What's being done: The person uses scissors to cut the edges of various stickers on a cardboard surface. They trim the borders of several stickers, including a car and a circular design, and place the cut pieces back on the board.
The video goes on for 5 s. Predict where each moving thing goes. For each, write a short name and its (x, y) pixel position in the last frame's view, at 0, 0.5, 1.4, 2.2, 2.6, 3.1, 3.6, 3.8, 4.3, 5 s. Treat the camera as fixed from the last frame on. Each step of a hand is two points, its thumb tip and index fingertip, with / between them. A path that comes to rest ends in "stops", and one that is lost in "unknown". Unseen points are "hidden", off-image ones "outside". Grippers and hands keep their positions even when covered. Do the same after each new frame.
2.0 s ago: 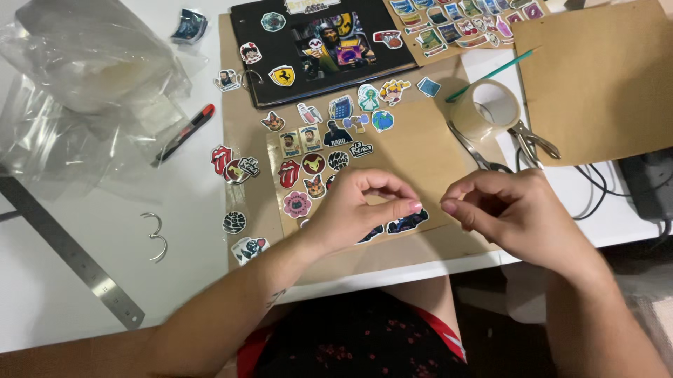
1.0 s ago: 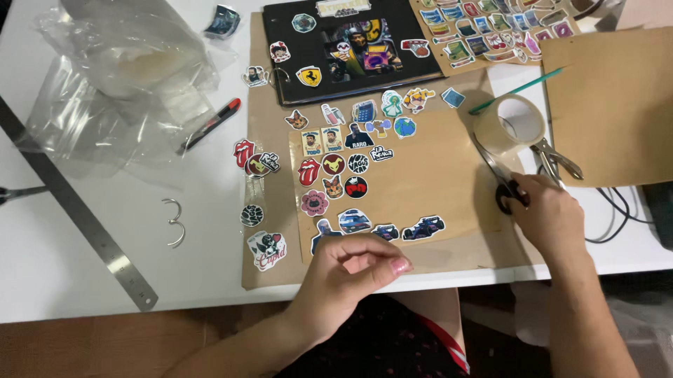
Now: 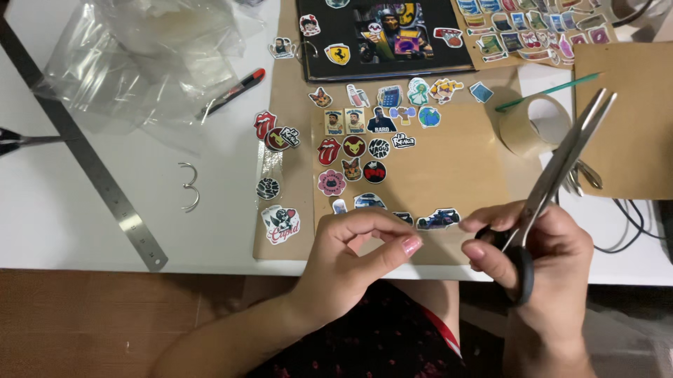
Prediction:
large black-handled scissors: (538, 200) (514, 196) (484, 232) (484, 190) stops
strip of clear tape: (433, 240) (415, 221) (428, 269) (424, 267) (410, 253) (410, 247) (408, 252) (411, 252) (410, 251) (418, 253)
left hand: (416, 244)/(419, 239) (368, 220)/(368, 204) (408, 279)/(414, 271) (403, 272)/(417, 281) (390, 268)/(405, 269) (388, 250)/(387, 196) (393, 248)/(403, 243) (395, 253)/(405, 246) (396, 251)/(406, 248) (399, 252)/(410, 241)
right hand: (466, 248)/(499, 233) (457, 231)/(487, 225) (454, 272)/(468, 256) (463, 214)/(456, 196) (425, 255)/(425, 248) (424, 254)/(425, 248) (423, 257)/(427, 255) (433, 262)/(431, 260) (437, 263)/(434, 258) (439, 262)/(443, 255)

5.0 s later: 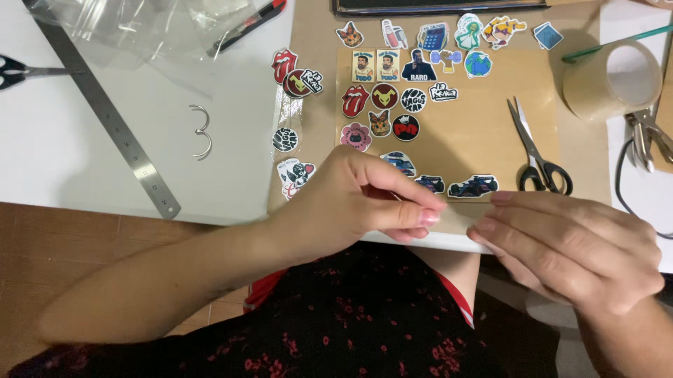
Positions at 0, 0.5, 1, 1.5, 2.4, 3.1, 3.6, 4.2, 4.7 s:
large black-handled scissors: (534, 155) (534, 155) (534, 155) (534, 155) (531, 154) (537, 156) (457, 228) (448, 227) (452, 229)
strip of clear tape: (454, 218) (457, 206) (460, 196) (455, 190) (429, 179) (430, 168) (440, 155) (435, 151) (427, 155)
left hand: (432, 215)/(445, 204) (442, 207)/(444, 198) (451, 202)/(456, 194) (446, 198)/(451, 188) (411, 181)/(411, 172) (406, 179)/(418, 169) (424, 160)/(419, 163) (421, 158)/(422, 156) (419, 160)/(420, 158)
right hand: (478, 231)/(484, 223) (482, 217)/(487, 206) (473, 206)/(470, 193) (479, 199)/(468, 188) (555, 182)/(553, 159) (535, 189)/(553, 152) (425, 271)/(442, 238) (414, 259)/(437, 238) (415, 255)/(440, 240)

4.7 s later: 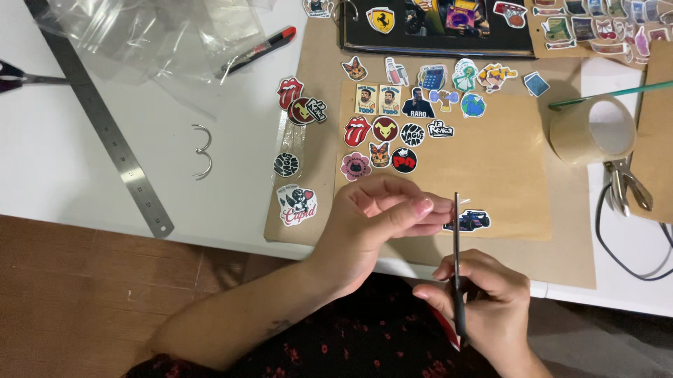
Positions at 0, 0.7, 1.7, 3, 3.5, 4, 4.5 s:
large black-handled scissors: (456, 275) (482, 287) (535, 235) (498, 174) stops
strip of clear tape: (436, 203) hidden (296, 229) (181, 169) (216, 153) (263, 133) (294, 163)
red lips and tongue sticker: (289, 91) (289, 91) (289, 91) (275, 111) (301, 138) (380, 116) (512, 125)
left hand: (428, 207)/(429, 204) (373, 196)/(423, 197) (318, 209)/(356, 174) (172, 164)/(223, 120) (194, 173)/(280, 126) (255, 134)/(336, 92) (296, 159)/(346, 137)
right hand: (415, 293)/(440, 279) (520, 346)/(485, 329) (507, 276)/(509, 242) (296, 113)/(291, 102) (310, 137)/(320, 115) (385, 115)/(395, 99) (517, 129)/(529, 112)

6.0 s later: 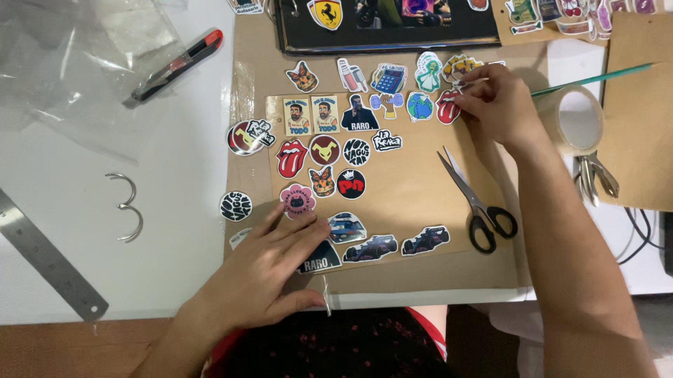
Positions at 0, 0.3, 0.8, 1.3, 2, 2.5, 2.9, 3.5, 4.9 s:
large black-handled scissors: (474, 202) (474, 202) (474, 202) (474, 202) (474, 202) (474, 202) (474, 202) (474, 202) (450, 329)
strip of clear tape: (326, 295) (326, 297) (327, 294) (310, 294) (360, 264) (400, 300) (414, 297) (427, 284) (443, 246)
left hand: (327, 301)/(327, 230) (327, 303)/(329, 230) (328, 295)/(327, 232) (310, 296)/(316, 238) (364, 268)/(357, 260) (397, 303)/(389, 293) (401, 304)/(398, 297) (409, 283)/(411, 278) (430, 257)/(423, 244)
right hand: (459, 96)/(464, 86) (452, 100)/(464, 86) (456, 114)/(445, 105) (483, 76)/(480, 60) (406, 281)/(414, 259) (408, 301)/(417, 293) (427, 297)/(431, 296) (454, 311)/(471, 234) (402, 332)/(416, 296)

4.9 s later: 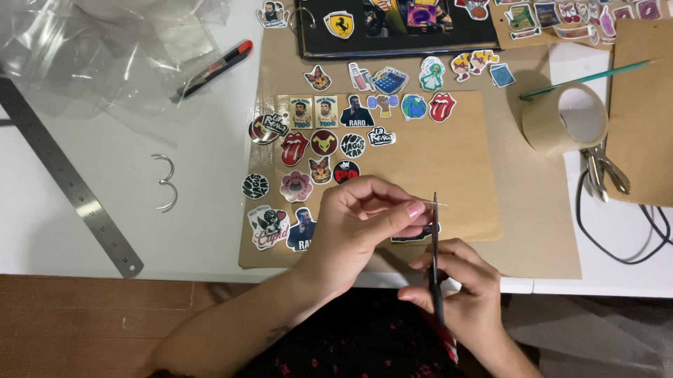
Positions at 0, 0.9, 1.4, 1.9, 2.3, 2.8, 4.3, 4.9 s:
large black-handled scissors: (435, 275) (442, 284) (533, 200) (505, 178) stops
strip of clear tape: (431, 204) (402, 212) (300, 206) (218, 201) (216, 203) hidden hidden hidden
round black sticker with red letters and crown: hidden hidden hidden (238, 132) (254, 133) (211, 143) (386, 229) (480, 112)
round maroon sticker with yellow figure: (263, 130) (263, 130) (263, 130) (263, 130) (271, 128) (249, 132) hidden hidden
left hand: (419, 212)/(414, 203) (398, 217)/(401, 170) (264, 194)/(258, 166) (216, 197)/(195, 171) (210, 201)/(190, 180) (210, 173)/(179, 148) (369, 237)/(346, 175) (331, 225)/(298, 172)
right hand: (400, 296)/(414, 265) (483, 330)/(451, 326) (507, 227)/(537, 182) (330, 158)/(324, 152) (262, 134)/(267, 120) (236, 122)/(240, 129) (399, 242)/(397, 239) (491, 107)/(496, 120)

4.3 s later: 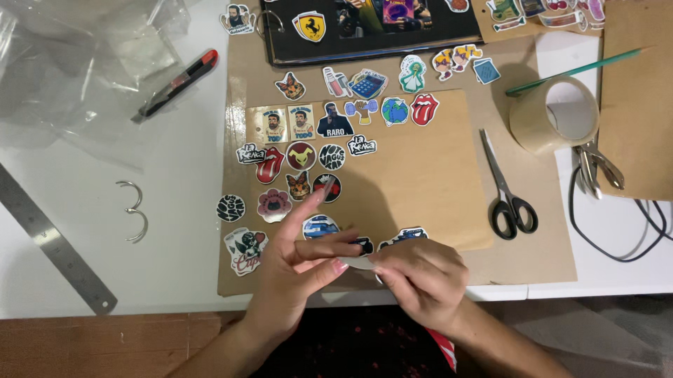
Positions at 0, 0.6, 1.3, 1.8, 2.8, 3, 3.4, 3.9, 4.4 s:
large black-handled scissors: (505, 191) (505, 191) (505, 191) (505, 191) (505, 191) (500, 191) (502, 201) (430, 296) (418, 302)
strip of clear tape: hidden hidden hidden hidden (330, 235) (354, 230) (380, 225) (405, 229) (400, 232)
round black sticker with red letters and crown: (359, 262) (461, 116) (450, 106) (444, 99) (440, 106) stops
left hand: (347, 262)/(321, 193) (307, 250)/(267, 196) (262, 241)/(215, 192) (335, 275)/(314, 204) (323, 240)/(328, 232) (345, 241)/(351, 227) (373, 231)/(379, 225) (387, 250)/(396, 227) (390, 238)/(397, 225)
right hand: (379, 266)/(377, 262) (474, 107)/(480, 120) (459, 96)/(468, 107) (446, 94)/(463, 88) (469, 161)/(476, 155) (501, 204)/(509, 185) (508, 230)/(515, 205) (402, 342)/(420, 298) (389, 331)/(406, 295)

